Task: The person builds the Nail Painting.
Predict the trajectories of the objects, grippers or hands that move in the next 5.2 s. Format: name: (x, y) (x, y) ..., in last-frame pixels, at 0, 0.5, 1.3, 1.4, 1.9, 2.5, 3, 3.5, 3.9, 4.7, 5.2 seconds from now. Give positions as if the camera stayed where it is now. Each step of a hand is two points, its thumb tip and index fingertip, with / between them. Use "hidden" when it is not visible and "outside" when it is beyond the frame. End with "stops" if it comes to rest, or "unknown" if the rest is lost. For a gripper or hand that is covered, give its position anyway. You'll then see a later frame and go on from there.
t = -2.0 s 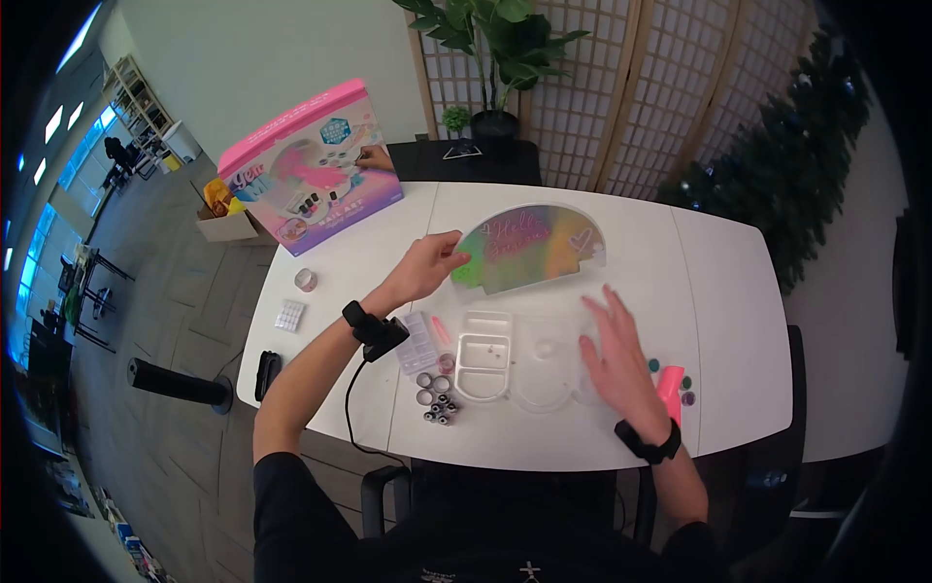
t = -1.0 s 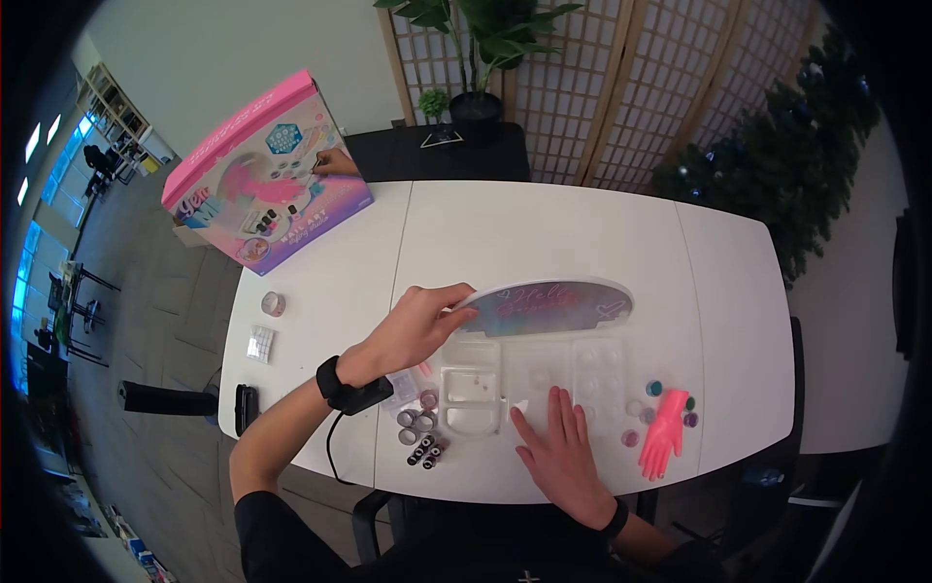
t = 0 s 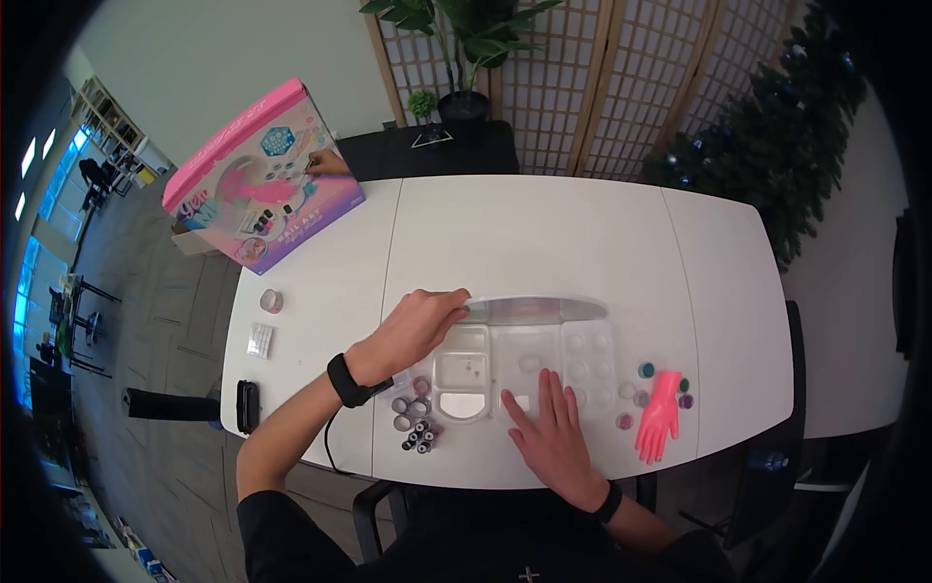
holographic semicircular backboard: (533, 310) (577, 319) (522, 324) stops
small pink nail file: (411, 354) (411, 354) (411, 354) (411, 354) (418, 344) (408, 332) (420, 341) (442, 341) (456, 332) stops
clear compartment case of false nails: (399, 380) (399, 380) (399, 380) (399, 380) (399, 380) (399, 380) (399, 380) (399, 380) (399, 380) (399, 380) (375, 368)
left hand: (463, 314)/(458, 310) (562, 334)/(586, 288) (425, 320)/(430, 315) (406, 345)/(411, 340) (410, 343)/(408, 335) (402, 339)/(408, 324) (410, 340)/(420, 330) (438, 340)/(425, 332) (449, 334)/(432, 297) (410, 332)/(398, 289) (389, 391)/(345, 354)

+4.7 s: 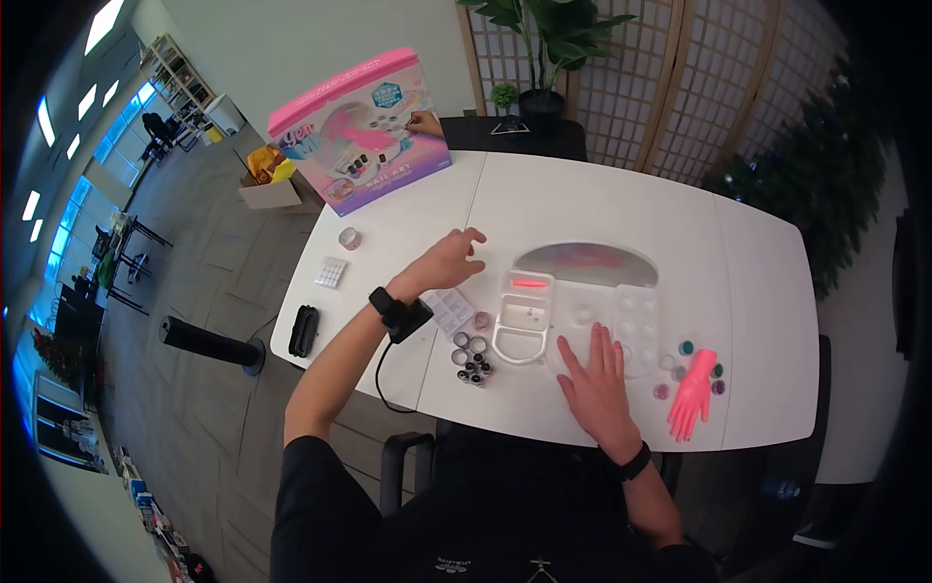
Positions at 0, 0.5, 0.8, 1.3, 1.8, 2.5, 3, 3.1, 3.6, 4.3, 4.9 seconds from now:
clear compartment case of false nails: (449, 309) (444, 303) (442, 304) (514, 258) (530, 270) stops
blue patterned nail foil roll: (478, 345) (478, 345) (478, 345) (478, 345) (478, 345) (478, 345) (478, 345) (478, 345) (476, 341) (492, 351) (540, 421)
left hand: (484, 274)/(477, 238) (452, 331)/(415, 293) (431, 302)/(420, 281) (496, 258)/(490, 246) (512, 266)/(506, 240) (476, 291)/(476, 277) (449, 374)/(459, 367) (448, 369)/(457, 361) (466, 352)/(475, 343) (479, 372)/(485, 364) (511, 435)/(530, 424)

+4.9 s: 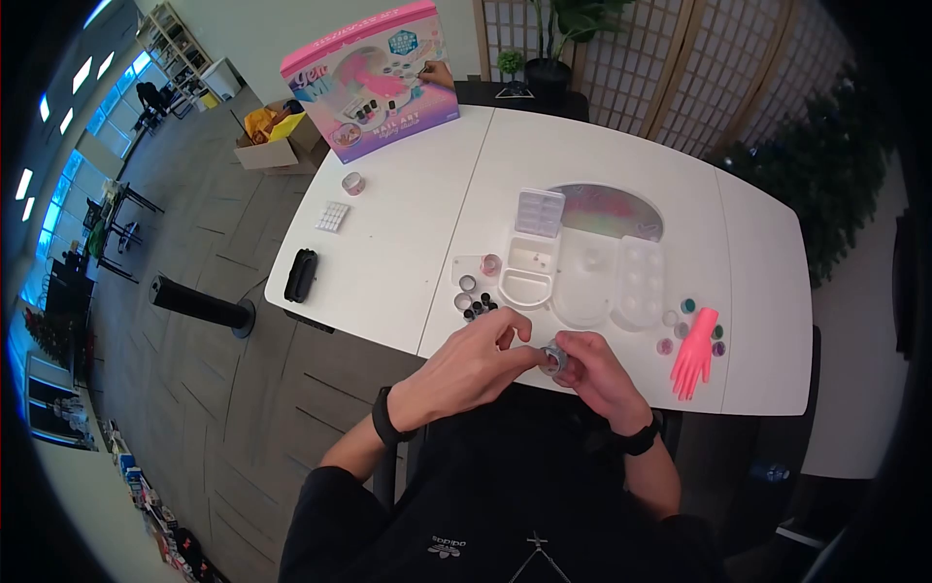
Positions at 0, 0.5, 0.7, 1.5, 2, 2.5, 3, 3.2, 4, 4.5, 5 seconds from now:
blue patterned nail foil roll: (553, 359) (551, 338) (550, 337) (553, 340) (555, 341) (550, 357) (548, 350) (550, 340) stops
left hand: (525, 371)/(546, 357) (542, 363)/(543, 335) (539, 354)/(536, 342) (540, 355)/(540, 343) (535, 357)/(541, 346) (520, 370)/(537, 361) (531, 366)/(537, 356) (537, 360)/(537, 344) (544, 344)/(542, 336) (534, 356)/(541, 345) (539, 347)/(541, 333)
right hand: (558, 330)/(550, 355) (559, 338)/(551, 346) (559, 342)/(548, 344) (561, 338)/(553, 341) (578, 328)/(562, 343) (562, 339)/(549, 354) (560, 343)/(541, 345) (561, 339)/(547, 339) (572, 335)/(559, 335) (568, 322)/(547, 329) (561, 332)/(551, 333)

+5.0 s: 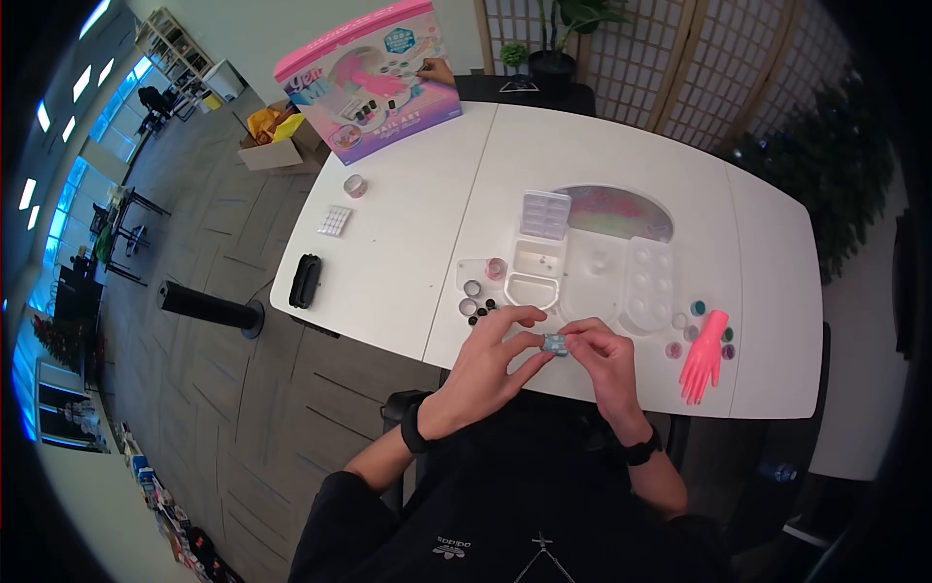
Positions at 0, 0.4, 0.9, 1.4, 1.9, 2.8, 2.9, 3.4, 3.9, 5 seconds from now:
blue patterned nail foil roll: (555, 344) (556, 335) (556, 325) (556, 320) (553, 295) (530, 267) stops
pink patterned nail foil roll: (497, 268) (497, 268) (497, 268) (497, 268) (497, 268) (497, 268) (497, 268) (497, 268) (490, 268) (559, 378)
left hand: (543, 357)/(546, 344) (544, 353)/(545, 338) (541, 339)/(541, 329) (543, 333)/(555, 306) (543, 306)/(551, 286) (517, 264)/(516, 262) (517, 261)/(517, 262) (483, 259)/(493, 256) (484, 274)/(491, 269) (520, 383)/(537, 387)
right hand: (567, 341)/(556, 342) (561, 343)/(556, 339) (556, 338)/(550, 332) (558, 330)/(552, 325) (552, 310)/(554, 300) (555, 332)/(555, 312) (554, 333)/(554, 313) (552, 332)/(549, 309) (553, 331)/(550, 310) (559, 356)/(551, 368)

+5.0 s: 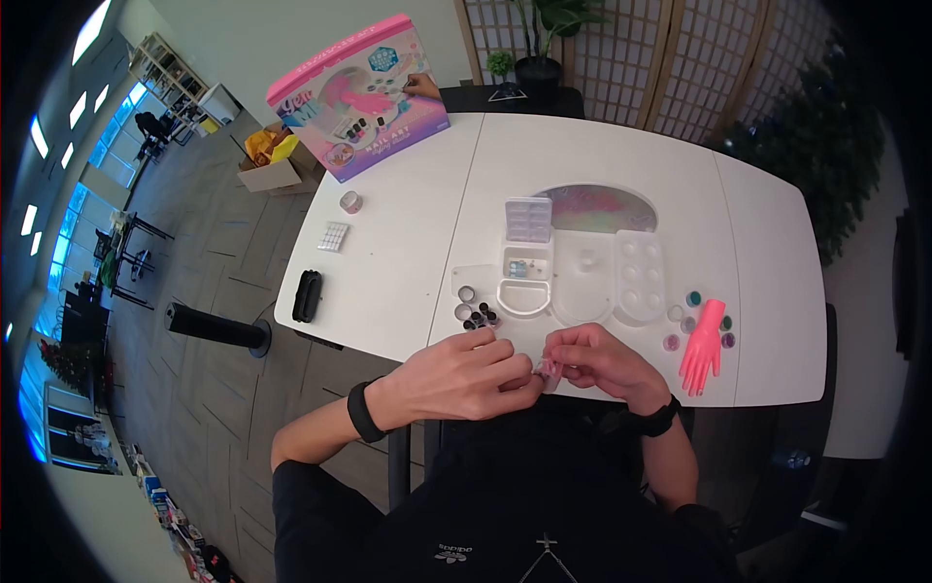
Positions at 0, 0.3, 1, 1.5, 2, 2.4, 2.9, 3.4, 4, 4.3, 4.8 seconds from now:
pink patterned nail foil roll: (549, 373) (538, 360) (532, 350) (543, 328) (546, 345) (545, 346) (545, 353) (547, 363) (544, 346) (540, 325) (539, 307)
left hand: (511, 380)/(526, 383) (505, 372)/(524, 363) (519, 366)/(524, 359) (533, 353)/(527, 334) (512, 358)/(536, 351) (518, 360)/(532, 350) (530, 367)/(532, 358) (513, 374)/(535, 374) (536, 366)/(533, 348) (527, 343)/(522, 332) (532, 318)/(538, 303)
right hand: (549, 352)/(543, 365) (547, 353)/(536, 358) (544, 343)/(535, 354) (544, 340)/(538, 331) (569, 336)/(550, 347) (551, 353)/(540, 346) (584, 330)/(550, 354) (568, 331)/(543, 355) (556, 345)/(541, 337) (552, 335)/(542, 326) (543, 317)/(540, 311)

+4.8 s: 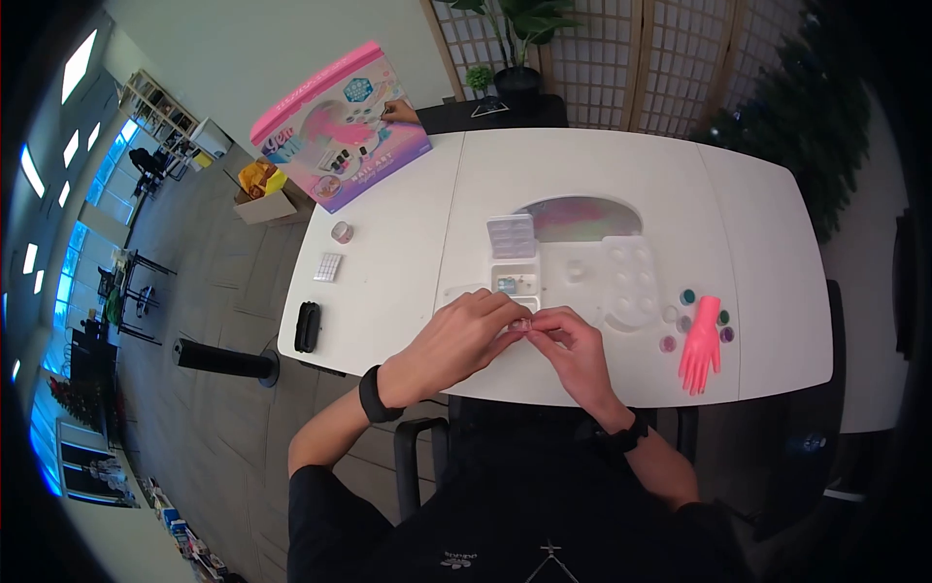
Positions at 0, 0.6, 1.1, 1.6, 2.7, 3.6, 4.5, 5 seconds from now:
pink patterned nail foil roll: (521, 325) (516, 274) (514, 275) (515, 274) (513, 275) (510, 276) stops
silvery nail foil roll: hidden hidden hidden hidden hidden hidden (454, 332) (435, 340)
left hand: (518, 336)/(522, 320) (502, 277)/(503, 271) (503, 275)/(501, 269) (499, 276)/(500, 273) (501, 277)/(498, 275) (487, 282)/(505, 274) (444, 341)/(452, 332) (431, 359)/(428, 351)
right hand: (530, 333)/(527, 328) (527, 345)/(528, 325) (530, 349)/(528, 333) (531, 349)/(530, 333) (532, 351)/(529, 335) (532, 351)/(528, 335) (538, 349)/(533, 333) (533, 364)/(526, 351)

